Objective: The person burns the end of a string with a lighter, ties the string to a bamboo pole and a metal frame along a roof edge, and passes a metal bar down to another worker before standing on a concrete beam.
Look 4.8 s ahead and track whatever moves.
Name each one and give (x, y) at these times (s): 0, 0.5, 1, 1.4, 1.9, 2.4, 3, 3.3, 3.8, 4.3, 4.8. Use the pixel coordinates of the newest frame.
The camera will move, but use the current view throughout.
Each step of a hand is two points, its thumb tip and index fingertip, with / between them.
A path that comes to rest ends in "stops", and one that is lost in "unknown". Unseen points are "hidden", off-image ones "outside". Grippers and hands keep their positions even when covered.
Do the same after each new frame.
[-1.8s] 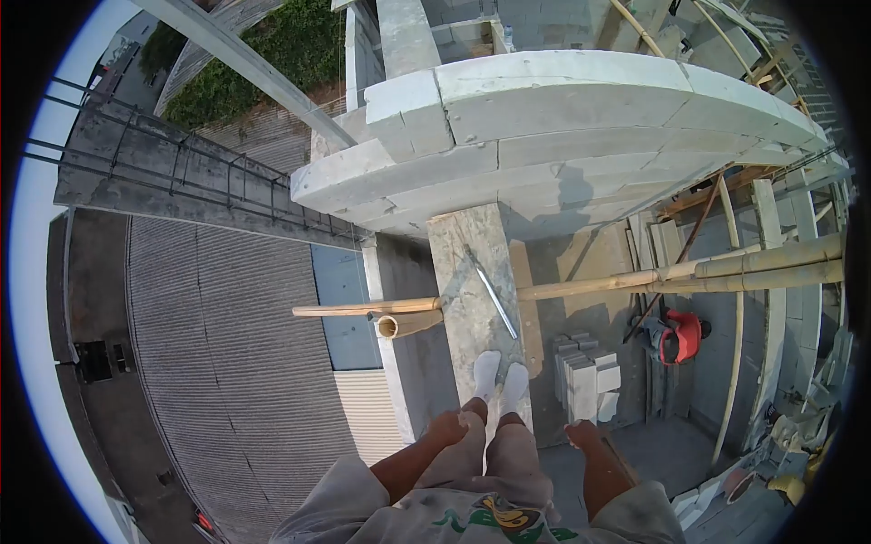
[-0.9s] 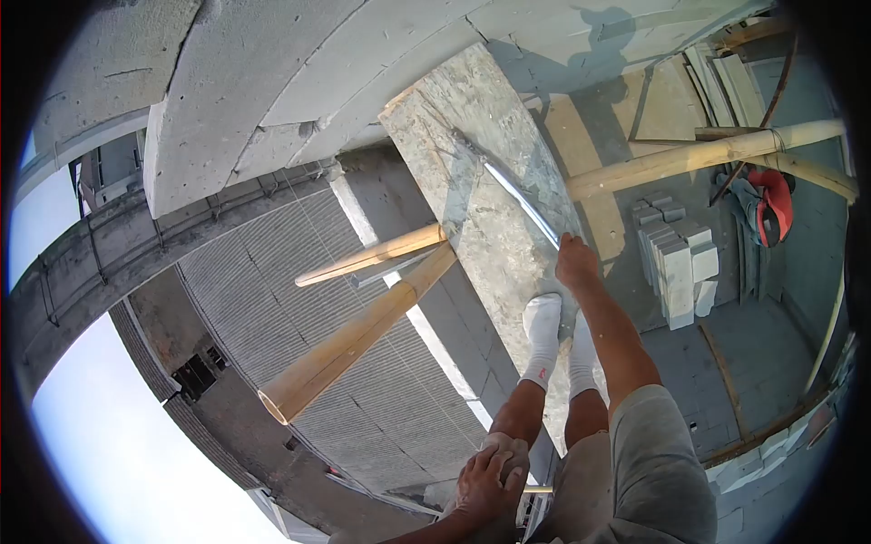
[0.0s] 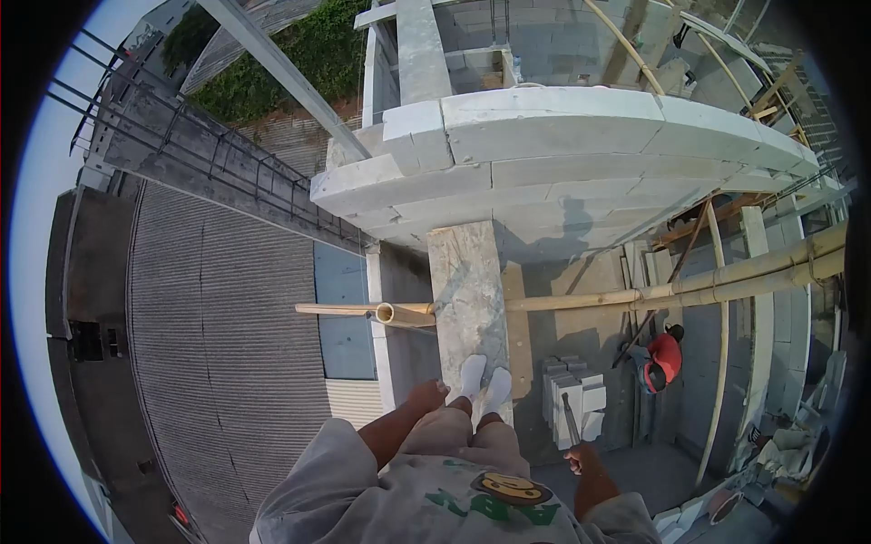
metal bar: (572, 426) (538, 452) (571, 467) (563, 488) (560, 511) (551, 533) (549, 510) (553, 506) (565, 483) (570, 464) (586, 452)
left hand: (449, 389)/(442, 389) (437, 386)/(435, 383) (405, 379)/(402, 381) (448, 321)/(448, 323) (443, 363)/(439, 362) (532, 441)/(527, 440) (490, 438)/(490, 426) (470, 473)/(482, 443) (479, 465)/(492, 437) (482, 459)/(484, 439) (480, 458)/(484, 439)
right hand: (564, 456)/(570, 458) (561, 461)/(572, 466) (540, 461)/(543, 470) (522, 479)/(521, 487) (522, 496)/(516, 501) (521, 517)/(516, 519) (524, 500)/(520, 496) (530, 500)/(525, 496) (536, 481)/(530, 482) (539, 463)/(534, 464) (559, 446)/(555, 448)

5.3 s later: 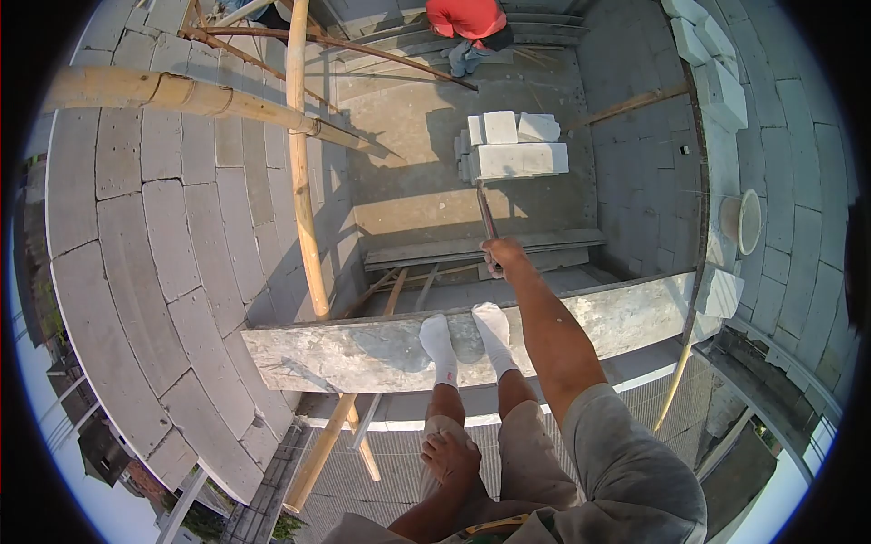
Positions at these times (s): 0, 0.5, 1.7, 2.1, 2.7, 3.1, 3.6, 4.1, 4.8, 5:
metal bar: (489, 222) (480, 211) (488, 176) (484, 171) (479, 147) hidden hidden hidden hidden hidden
left hand: (468, 444)/(441, 434) (468, 443)/(440, 433) (470, 434)/(445, 424) (472, 435)/(446, 426) (471, 435)/(446, 427) (465, 433)/(443, 421) (433, 455)/(419, 445) (469, 469)/(456, 457) (434, 472)/(429, 464) (424, 467)/(425, 459)
right hand: (481, 245)/(483, 252) (474, 232)/(476, 240) (483, 201)/(485, 207) (478, 193)/(481, 200) (475, 185)/(480, 190) (492, 363)/(494, 350) (512, 466)/(512, 441) (593, 411)/(599, 398) (587, 425)/(591, 412) (602, 431)/(605, 422)

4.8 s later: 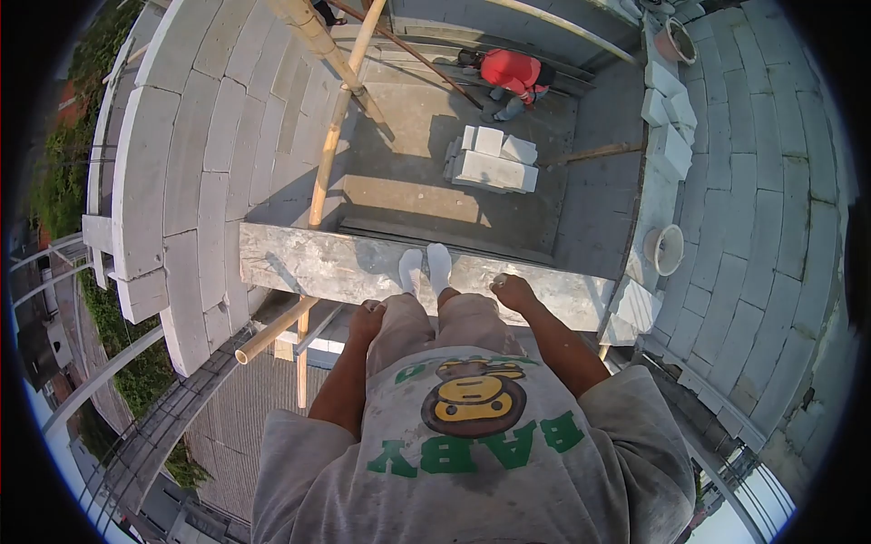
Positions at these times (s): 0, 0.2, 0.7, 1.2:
left hand: (382, 305)/(378, 308) (379, 292)/(379, 294) (374, 250)/(371, 256) (418, 265)/(413, 270)
right hand: (491, 287)/(496, 287) (503, 303)/(506, 305) (515, 349)/(514, 350) (557, 350)/(557, 350)

